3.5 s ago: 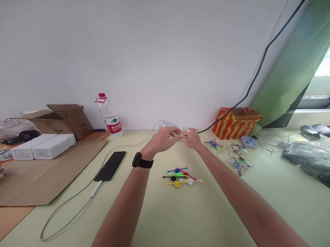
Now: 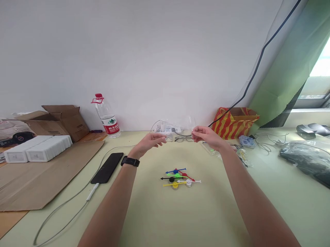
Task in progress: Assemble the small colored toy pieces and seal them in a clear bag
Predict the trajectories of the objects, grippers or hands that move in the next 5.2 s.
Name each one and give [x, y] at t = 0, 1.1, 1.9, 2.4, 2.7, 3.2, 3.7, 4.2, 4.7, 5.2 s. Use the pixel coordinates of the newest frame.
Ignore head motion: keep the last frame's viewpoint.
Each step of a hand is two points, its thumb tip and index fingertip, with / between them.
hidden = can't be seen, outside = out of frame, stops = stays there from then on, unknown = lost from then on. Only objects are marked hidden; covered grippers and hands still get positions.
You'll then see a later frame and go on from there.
clear plastic bag: [179, 128] [179, 127] [183, 136] [191, 139] [190, 140] [190, 141] [187, 143] [188, 145] [174, 139] [169, 140]
left hand: [166, 139]/[167, 139] [166, 141]/[165, 144] [184, 141]/[186, 139] [182, 131]/[180, 134] [185, 134]/[184, 135] [180, 132]/[181, 136] [174, 133]/[178, 133] [177, 136]/[178, 138] [163, 131]/[166, 130] [157, 134]/[162, 135]
right hand: [192, 133]/[193, 136] [193, 125]/[192, 131] [185, 133]/[187, 139] [203, 140]/[174, 137] [199, 140]/[175, 139] [197, 147]/[175, 142] [200, 146]/[177, 144] [207, 149]/[176, 152] [189, 138]/[184, 145] [182, 175]/[183, 171]

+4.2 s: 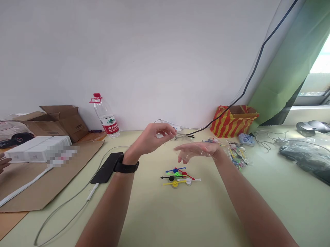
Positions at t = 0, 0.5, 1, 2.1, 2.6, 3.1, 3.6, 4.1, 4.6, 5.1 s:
clear plastic bag: [187, 144] [173, 138] [167, 139] [169, 141] [175, 143] [175, 145] [175, 146] [175, 146] [174, 137] [170, 137]
blue toy spinner arrow: [175, 169] [175, 169] [175, 170] [177, 136] [180, 135] [177, 138] [175, 144] [174, 156] [179, 150] [176, 147]
left hand: [175, 135]/[176, 137] [162, 129]/[165, 129] [156, 133]/[161, 134] [161, 134]/[166, 135] [169, 137]/[175, 136] [172, 139]/[177, 135] [169, 137]/[177, 135] [168, 134]/[173, 130] [173, 145]/[179, 133] [172, 147]/[173, 143]
right hand: [206, 148]/[175, 151] [188, 136]/[183, 144] [181, 174]/[183, 169] [187, 132]/[185, 132] [185, 127]/[180, 129] [182, 132]/[179, 135] [182, 137]/[180, 140] [179, 142]/[178, 142] [184, 129]/[184, 130] [190, 129]/[188, 128]

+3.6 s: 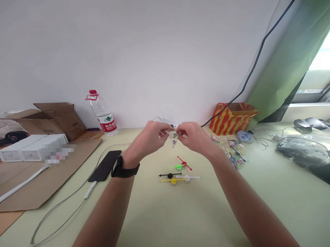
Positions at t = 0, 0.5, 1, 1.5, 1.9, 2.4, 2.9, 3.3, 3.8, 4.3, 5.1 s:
clear plastic bag: [174, 144] [174, 144] [173, 135] [169, 134] [165, 134] [165, 135] [172, 141] [172, 140] [176, 143] [179, 145] [175, 143]
blue toy spinner arrow: [174, 141] [172, 153] [177, 148] [174, 145] [171, 143] [171, 146] [176, 151] [177, 151] [181, 154] [183, 156] [181, 152]
red toy spinner arrow: [184, 163] [184, 163] [184, 163] [184, 163] [186, 164] [194, 133] [190, 122] [185, 129] [182, 138] [184, 147] [181, 147]
left hand: [168, 134]/[176, 133] [167, 132]/[172, 128] [172, 143]/[178, 131] [170, 145]/[172, 141] [167, 143]/[169, 139] [167, 146]/[170, 142] [170, 152]/[175, 145] [172, 152]/[177, 145] [176, 155]/[181, 146] [178, 156]/[183, 149] [178, 147]/[182, 146]
right hand: [181, 135]/[179, 138] [178, 139]/[177, 140] [183, 126]/[183, 127] [189, 127]/[187, 125] [179, 163]/[178, 161] [195, 125]/[193, 126] [193, 116]/[191, 114] [187, 123]/[182, 123] [185, 130]/[180, 129] [186, 133]/[184, 135] [188, 130]/[186, 128]

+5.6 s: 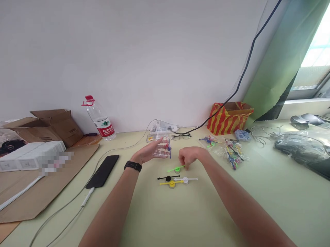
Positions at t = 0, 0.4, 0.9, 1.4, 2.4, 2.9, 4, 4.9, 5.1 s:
clear plastic bag: [163, 143] [164, 143] [167, 147] [173, 150] [164, 144] [164, 144] [170, 151] [174, 152] [170, 153]
blue toy spinner arrow: [169, 148] [170, 150] [172, 154] [177, 158] [170, 149] [170, 150] [174, 159] [177, 160] [174, 158]
red toy spinner arrow: [167, 146] [167, 148] [169, 151] [175, 154] [167, 148] [167, 149] [173, 155] stops
green toy spinner arrow: [177, 169] [179, 166] [185, 125] [179, 134] [166, 149] [166, 150] [169, 157] stops
black toy spinner arrow: [169, 178] [169, 178] [169, 178] [169, 178] [169, 178] [168, 175] [179, 133] [169, 156] [167, 156]
left hand: [163, 138]/[169, 142] [161, 137]/[170, 143] [164, 137]/[174, 146] [169, 139]/[182, 150] [162, 136]/[170, 141] [161, 136]/[171, 143] [166, 140]/[177, 151] [171, 150]/[178, 149] [168, 145]/[173, 149]
right hand: [188, 173]/[185, 167] [187, 161]/[186, 161] [194, 122]/[193, 121] [186, 128]/[183, 127] [181, 182]/[180, 176] [181, 172]/[179, 172] [185, 126]/[186, 127] [180, 135]/[179, 137] [174, 153]/[173, 155]

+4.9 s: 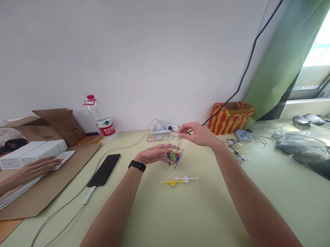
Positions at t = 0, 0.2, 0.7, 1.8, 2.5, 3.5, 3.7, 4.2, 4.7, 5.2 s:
clear plastic bag: [175, 152] [171, 153] [167, 148] [171, 152] [174, 153] [166, 145] [169, 146] [172, 147] [172, 146] [172, 149]
blue toy spinner arrow: [178, 159] [175, 158] [173, 153] [175, 159] [179, 159] [176, 152] [176, 150] [179, 151] stops
red toy spinner arrow: [177, 155] [175, 154] [171, 151] [175, 155] [178, 155] hidden hidden [176, 150] stops
black toy spinner arrow: [170, 156] [168, 156] [165, 152] [168, 156] [170, 154] [167, 148] [169, 151] [171, 152] stops
yellow toy spinner arrow: [173, 183] [173, 183] [170, 181] [170, 142] [170, 145] [162, 144] [164, 147] [166, 147] [166, 150] [166, 152]
white toy spinner arrow: [186, 180] [186, 180] [186, 180] [186, 180] [186, 180] [186, 180] [187, 179] [175, 128] [171, 138] hidden
left hand: [172, 150]/[178, 149] [169, 145]/[174, 149] [165, 141]/[171, 147] [167, 140]/[178, 147] [170, 140]/[180, 147] [173, 151]/[173, 143] [174, 153]/[175, 147] [177, 151]/[178, 145] [168, 136]/[170, 134] [165, 135]/[169, 135]
right hand: [181, 135]/[180, 136] [175, 152]/[174, 154] [166, 180]/[159, 182] [174, 135]/[176, 135] [175, 136]/[176, 138] [177, 164]/[177, 162] [183, 183]/[179, 179] [179, 125]/[180, 125] [171, 132]/[170, 134] [168, 139]/[169, 144]

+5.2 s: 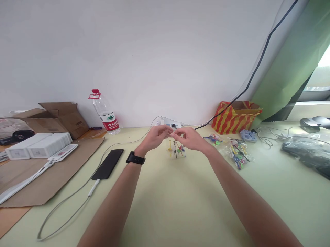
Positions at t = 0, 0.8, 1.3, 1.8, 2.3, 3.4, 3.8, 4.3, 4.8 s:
clear plastic bag: [176, 146] [181, 161] [180, 178] [179, 184] [181, 184] [180, 185] [181, 187] [182, 185] [182, 183]
blue toy spinner arrow: [183, 150] [190, 163] [189, 178] [188, 189] [191, 190] [190, 190] [191, 192] [192, 191] [192, 189]
red toy spinner arrow: [180, 148] [187, 161] [185, 176] [183, 185] [186, 186] [185, 186] [186, 188] [187, 186] [187, 184]
green toy spinner arrow: [179, 151] [185, 164] [183, 180] [182, 189] [184, 190] [183, 191] [184, 192] [185, 191] [184, 189]
black toy spinner arrow: [175, 151] [181, 165] [179, 179] [177, 188] [179, 189] [178, 189] [179, 191] [180, 190] [179, 188]
yellow toy spinner arrow: [170, 148] [175, 166] [172, 180] [170, 188] [172, 190] [170, 189] [171, 191] [173, 189] [172, 188]
left hand: [170, 132]/[174, 132] [174, 153]/[173, 156] [181, 169]/[181, 160] [178, 167]/[179, 163] [176, 164]/[176, 161] [175, 164]/[176, 161] [177, 167]/[178, 165] [176, 167]/[177, 166] [175, 165]/[176, 166]
right hand: [173, 136]/[174, 141] [185, 149]/[185, 153] [187, 161]/[189, 145] [185, 163]/[186, 165] [186, 164]/[186, 165] [187, 166]/[184, 162] [184, 166]/[183, 170] [187, 165]/[186, 169] [187, 164]/[185, 164]

